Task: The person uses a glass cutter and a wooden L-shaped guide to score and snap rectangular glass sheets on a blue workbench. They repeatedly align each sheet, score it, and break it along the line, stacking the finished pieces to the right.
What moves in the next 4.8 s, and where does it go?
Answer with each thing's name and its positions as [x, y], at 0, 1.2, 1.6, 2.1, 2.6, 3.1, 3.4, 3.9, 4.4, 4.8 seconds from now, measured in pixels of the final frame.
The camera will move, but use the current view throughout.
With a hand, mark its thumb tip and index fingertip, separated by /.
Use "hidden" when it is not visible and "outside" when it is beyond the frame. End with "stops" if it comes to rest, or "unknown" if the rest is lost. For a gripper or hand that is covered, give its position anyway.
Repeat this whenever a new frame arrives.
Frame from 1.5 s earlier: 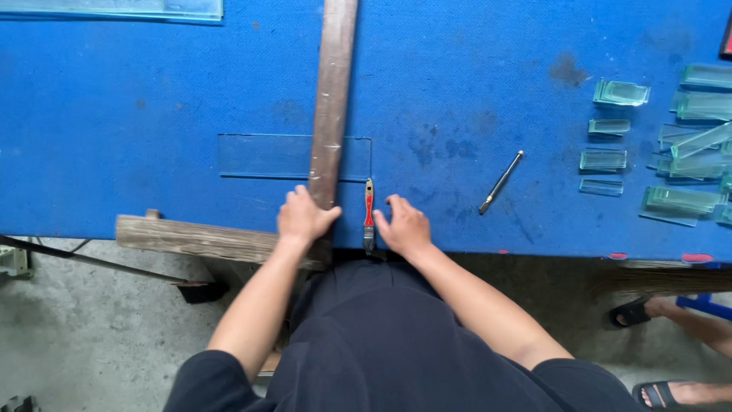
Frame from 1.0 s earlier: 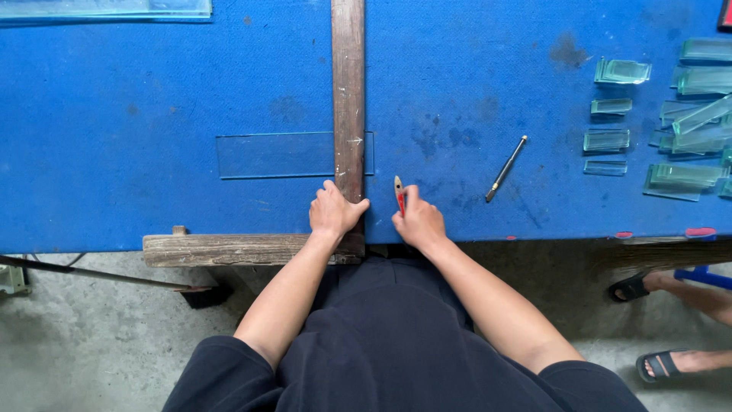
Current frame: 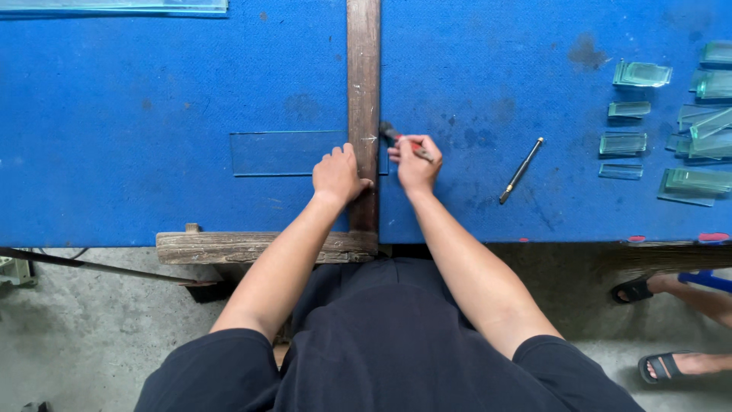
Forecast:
red-handled brush: [406, 144] [443, 148] stops
pen-style glass cutter: [522, 169] [525, 164] [513, 168] [445, 163] [456, 163] [411, 160] [390, 164] [387, 165] [387, 154] [387, 152]
left hand: [370, 185]/[347, 157] [384, 93]/[339, 64] [382, 97]/[338, 66] [386, 98]/[340, 64] [385, 98]/[340, 64] [370, 177]/[374, 119] [369, 176]/[374, 118] [369, 166]/[375, 119] stops
right hand: [402, 140]/[401, 140] [511, 167]/[518, 173] [509, 167]/[515, 165] [442, 156]/[437, 160] [458, 155]/[448, 150] [402, 154]/[409, 140] [381, 154]/[383, 143] [379, 154]/[380, 145] [379, 144]/[379, 140] [379, 145]/[378, 143]

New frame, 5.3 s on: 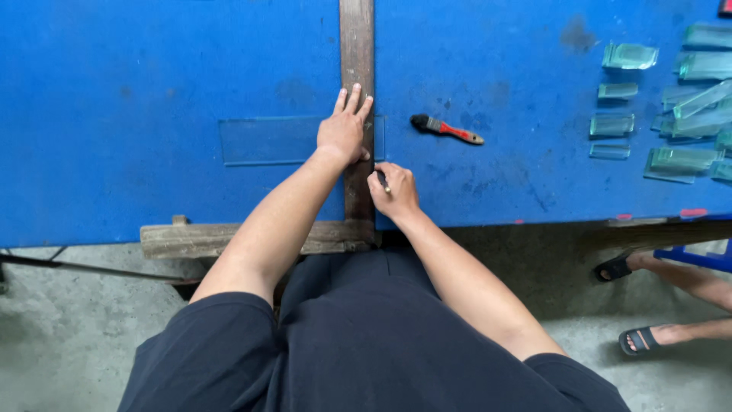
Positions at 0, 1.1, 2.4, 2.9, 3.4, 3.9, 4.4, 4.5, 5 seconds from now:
wooden L-shaped guide: [358, 128] [263, 125] stops
red-handled brush: [447, 129] [440, 129] [375, 195] [375, 195] [373, 192] stops
pen-style glass cutter: [382, 180] [513, 141] stops
left hand: [366, 162]/[370, 98] [326, 169]/[321, 113] [356, 113]/[338, 81] [366, 134]/[342, 82] [346, 155]/[356, 96] [357, 123]/[341, 86] [349, 109]/[332, 76] stops
right hand: [375, 172]/[374, 168] [442, 135]/[442, 128] [385, 109]/[399, 93] [392, 119]/[402, 108] [369, 189]/[378, 181] [386, 143]/[389, 141] [384, 97]/[392, 86] [384, 97]/[391, 87] [383, 156]/[376, 96]

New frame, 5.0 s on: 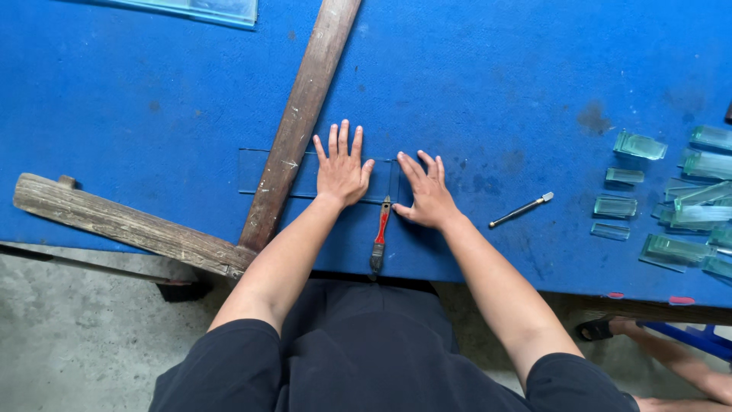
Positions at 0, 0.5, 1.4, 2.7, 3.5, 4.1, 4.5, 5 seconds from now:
wooden L-shaped guide: [284, 160] [284, 160] [285, 159] [367, 172] stops
red-handled brush: [381, 235] [381, 235] [381, 235] [479, 227] [415, 172] [406, 205] [435, 143] [465, 156]
small cut glass strip: [395, 181] [517, 196] [613, 235] stops
left hand: [373, 161]/[361, 128] [419, 219]/[425, 202] [299, 226]/[248, 202] [379, 238]/[349, 222] [377, 242]/[347, 224] [375, 243]/[347, 225] [376, 244]/[346, 225] [372, 188]/[358, 179]
right hand: [396, 209]/[398, 154] [494, 208]/[555, 181] [471, 237]/[475, 232] [479, 223]/[484, 225] [413, 174]/[416, 168] [398, 204]/[400, 204] [429, 139]/[439, 137] [513, 199]/[535, 207]

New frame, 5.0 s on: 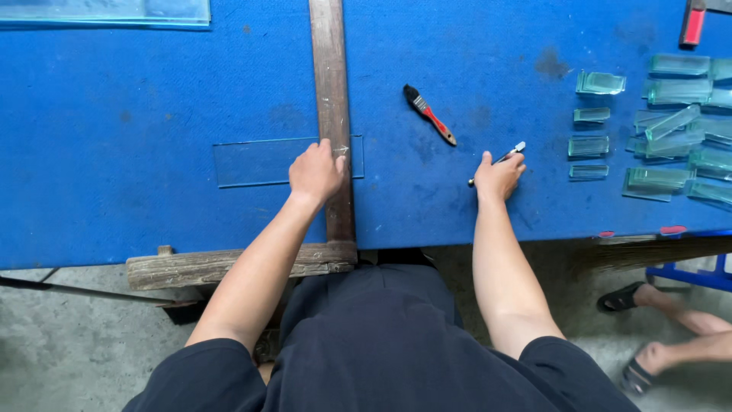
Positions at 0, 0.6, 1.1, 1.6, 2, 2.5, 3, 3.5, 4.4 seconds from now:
wooden L-shaped guide: [335, 149] [334, 149] [334, 153] [334, 152] [335, 150] [336, 149] [334, 151] [328, 154] [213, 154]
red-handled brush: [429, 114] [429, 114] [429, 114] [429, 114] [429, 114] [429, 114] [429, 114] [429, 114] [401, 158]
pen-style glass cutter: [498, 164] [406, 167] [380, 167] [358, 166] [358, 159] [362, 142] [364, 193] [464, 163] [470, 166]
left hand: [342, 161]/[328, 155] [379, 157]/[380, 157] [347, 173]/[339, 138] [344, 186]/[340, 142] [347, 188]/[341, 142] [348, 188]/[342, 140] [348, 185]/[341, 140] [349, 220]/[312, 174] [324, 181]/[330, 127]
right hand: [485, 155]/[507, 157] [392, 172]/[391, 153] [370, 160]/[374, 149] [349, 156]/[352, 146] [350, 148]/[350, 143] [352, 139]/[349, 139] [357, 185]/[354, 181] [468, 168]/[467, 146] [411, 161]/[405, 153]

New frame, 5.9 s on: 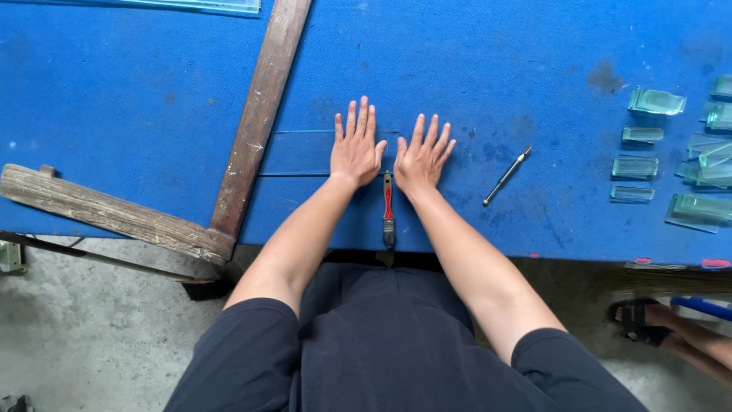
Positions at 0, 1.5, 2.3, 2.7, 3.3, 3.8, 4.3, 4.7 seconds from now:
wooden L-shaped guide: [249, 143] [249, 143] [249, 143] [242, 149] [337, 152] [360, 153] [356, 154] [390, 155]
red-handled brush: [388, 211] [388, 211] [388, 211] [388, 211] [504, 200] [524, 200] stops
rectangular glass sheet: [326, 153] [319, 153] [320, 155] [316, 156] [316, 156] [316, 156] [312, 157] [358, 166]
small cut glass strip: hidden [486, 156] [630, 195] stops
left hand: [384, 140]/[373, 107] [360, 176]/[372, 119] [362, 176]/[363, 119] [256, 219]/[215, 191] [351, 223]/[315, 199] [332, 159]/[306, 155] [314, 184]/[314, 133] [359, 187]/[360, 140]
right hand: [400, 139]/[422, 115] [478, 176]/[517, 123] [608, 200]/[675, 191] [389, 221]/[402, 212] [499, 201]/[506, 196] [448, 177]/[453, 151] [330, 198]/[365, 161] [372, 197]/[399, 170]

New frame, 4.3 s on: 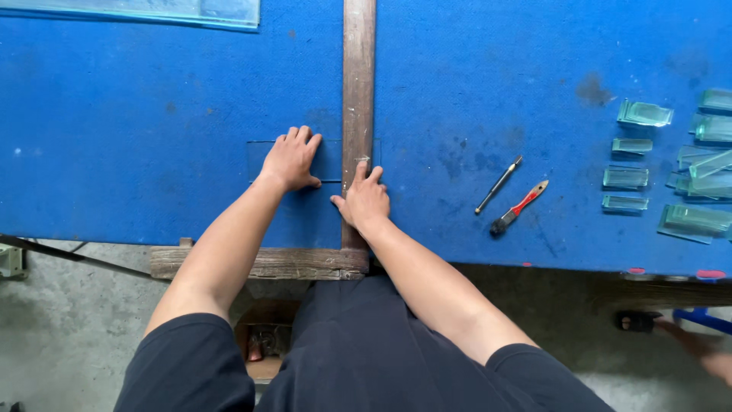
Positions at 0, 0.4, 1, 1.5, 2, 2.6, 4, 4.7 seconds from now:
wooden L-shaped guide: [357, 158] [390, 159] [455, 163] [457, 159] stops
red-handled brush: [519, 207] [519, 207] [519, 207] [519, 207] [519, 207] [519, 207] [546, 186] [500, 147]
rectangular glass sheet: [315, 161] [359, 169] [416, 165] [414, 166] [413, 163] [414, 162] stops
left hand: [316, 187]/[317, 138] [359, 190]/[361, 145] [415, 188]/[421, 145] [413, 190]/[422, 147] [411, 187]/[420, 143] [413, 185]/[424, 142] [473, 193]/[456, 144] [469, 203]/[456, 144]
right hand: [331, 200]/[365, 164] [372, 199]/[398, 174] [437, 202]/[467, 169] [438, 198]/[468, 165] [433, 194]/[466, 166] [442, 218]/[467, 183] [543, 177]/[548, 178] [499, 139]/[496, 146]

